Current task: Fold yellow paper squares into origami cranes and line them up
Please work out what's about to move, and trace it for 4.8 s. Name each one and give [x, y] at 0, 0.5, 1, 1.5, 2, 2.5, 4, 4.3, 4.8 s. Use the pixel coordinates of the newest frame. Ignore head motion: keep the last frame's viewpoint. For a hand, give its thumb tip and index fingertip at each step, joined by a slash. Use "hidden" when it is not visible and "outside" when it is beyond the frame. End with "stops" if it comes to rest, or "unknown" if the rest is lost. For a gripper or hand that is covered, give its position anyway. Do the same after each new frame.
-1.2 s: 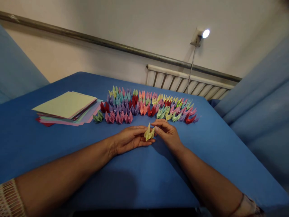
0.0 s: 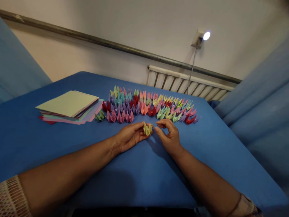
yellow origami crane: [148, 130] [147, 128] [141, 120] [136, 119] [137, 119] [140, 116] stops
left hand: [146, 124]/[151, 126] [145, 123]/[149, 124] [146, 150]/[151, 153] [146, 149]/[153, 151] stops
right hand: [156, 129]/[155, 125] [152, 130]/[151, 132] [147, 120]/[146, 121] [142, 119]/[141, 120] [142, 120]/[141, 120] [142, 119]/[140, 120] [151, 132]/[151, 131] [152, 131]/[152, 130] [155, 132]/[155, 132]

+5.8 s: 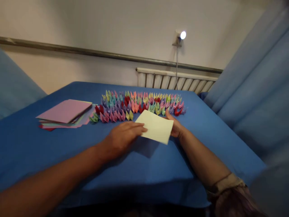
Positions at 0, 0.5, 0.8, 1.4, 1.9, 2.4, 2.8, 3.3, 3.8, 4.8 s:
yellow paper square: [154, 127] [157, 127] [152, 129] [155, 128] [149, 127] [153, 133] [152, 127] [153, 127] [151, 128] [147, 128]
left hand: [135, 133]/[141, 132] [141, 130]/[146, 128] [137, 124]/[140, 119] [138, 129]/[140, 130] [139, 129]/[141, 128] [143, 140]/[149, 135] [143, 133]/[144, 134] [143, 139]/[150, 136] [143, 137]/[146, 137] [140, 134]/[139, 132]
right hand: [164, 110]/[153, 124] [160, 125]/[157, 125] [158, 123]/[157, 126] [159, 120]/[159, 126] [160, 127]/[155, 125] [163, 140]/[157, 138] [158, 131]/[161, 132] [164, 129]/[165, 126] [151, 131]/[157, 125] [149, 128]/[152, 124]

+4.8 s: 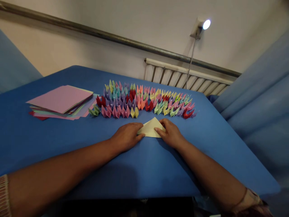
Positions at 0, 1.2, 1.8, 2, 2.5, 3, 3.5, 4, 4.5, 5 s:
yellow paper square: [152, 128] [151, 129] [150, 128] [150, 125] [152, 126] [152, 124] [153, 122] [156, 123] [157, 123] [154, 123]
left hand: [144, 135]/[143, 131] [146, 133]/[146, 122] [144, 132]/[147, 120] [147, 127]/[146, 114] [147, 125]/[143, 132] [147, 125]/[145, 128] [146, 123]/[143, 127] [144, 126]/[146, 120] [140, 126]/[147, 118] [153, 143]/[155, 128]
right hand: [155, 128]/[158, 124] [156, 134]/[158, 123] [155, 132]/[156, 130] [155, 129]/[157, 129] [157, 127]/[160, 133] [158, 124]/[166, 131] [160, 122]/[166, 130] [162, 123]/[170, 129] [163, 123]/[170, 129] [160, 123]/[163, 127]

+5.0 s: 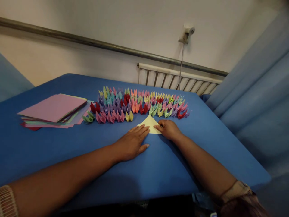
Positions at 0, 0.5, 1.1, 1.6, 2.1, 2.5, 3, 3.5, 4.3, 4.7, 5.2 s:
yellow paper square: [150, 125] [151, 125] [152, 124] [149, 126] [145, 123] [147, 126] [148, 126] [150, 126] [148, 131] [156, 142] [153, 142]
left hand: [149, 146]/[151, 131] [150, 147]/[153, 132] [149, 147]/[154, 131] [149, 146]/[151, 131] [161, 141]/[156, 124] [149, 155]/[143, 131] [150, 146]/[144, 129] [153, 147]/[149, 127] [143, 131]/[148, 116] [143, 142]/[152, 137] [140, 139]/[149, 135]
right hand: [155, 126]/[159, 129] [149, 147]/[153, 133] [142, 134]/[145, 123] [147, 134]/[152, 123] [148, 136]/[150, 123] [147, 135]/[152, 122] [147, 135]/[152, 122] [151, 133]/[155, 122] [152, 137]/[154, 135] [156, 127]/[155, 121] [162, 132]/[158, 126]

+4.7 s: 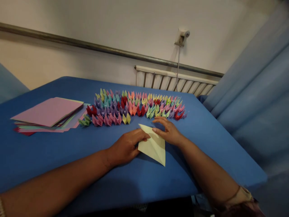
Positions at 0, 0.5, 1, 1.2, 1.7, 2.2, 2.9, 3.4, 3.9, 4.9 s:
yellow paper square: [153, 144] [150, 144] [149, 144] [150, 137] [149, 131] [150, 136] [149, 133] stops
right hand: [154, 129]/[152, 123] [160, 134]/[155, 128] [155, 142]/[146, 135] [157, 156]/[148, 135] [159, 135]/[156, 135] [161, 141]/[155, 140] [156, 133]/[162, 128] [153, 139]/[159, 132] [154, 136]/[155, 130] [151, 131]/[155, 136]

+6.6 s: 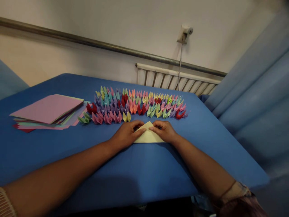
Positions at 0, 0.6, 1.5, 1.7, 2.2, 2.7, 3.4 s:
yellow paper square: [149, 134] [142, 126] [147, 129] [144, 129] [147, 129] [147, 129] [148, 127]
left hand: [146, 130]/[145, 128] [139, 123]/[138, 126] [142, 130]/[144, 123] [142, 130]/[143, 123] [151, 154]/[153, 136] [142, 169]/[137, 143] [155, 156]/[150, 133]
right hand: [149, 128]/[152, 131] [158, 128]/[161, 133] [153, 127]/[152, 118] [150, 132]/[146, 125] [145, 152]/[142, 135] [138, 153]/[142, 133] [142, 148]/[145, 130]

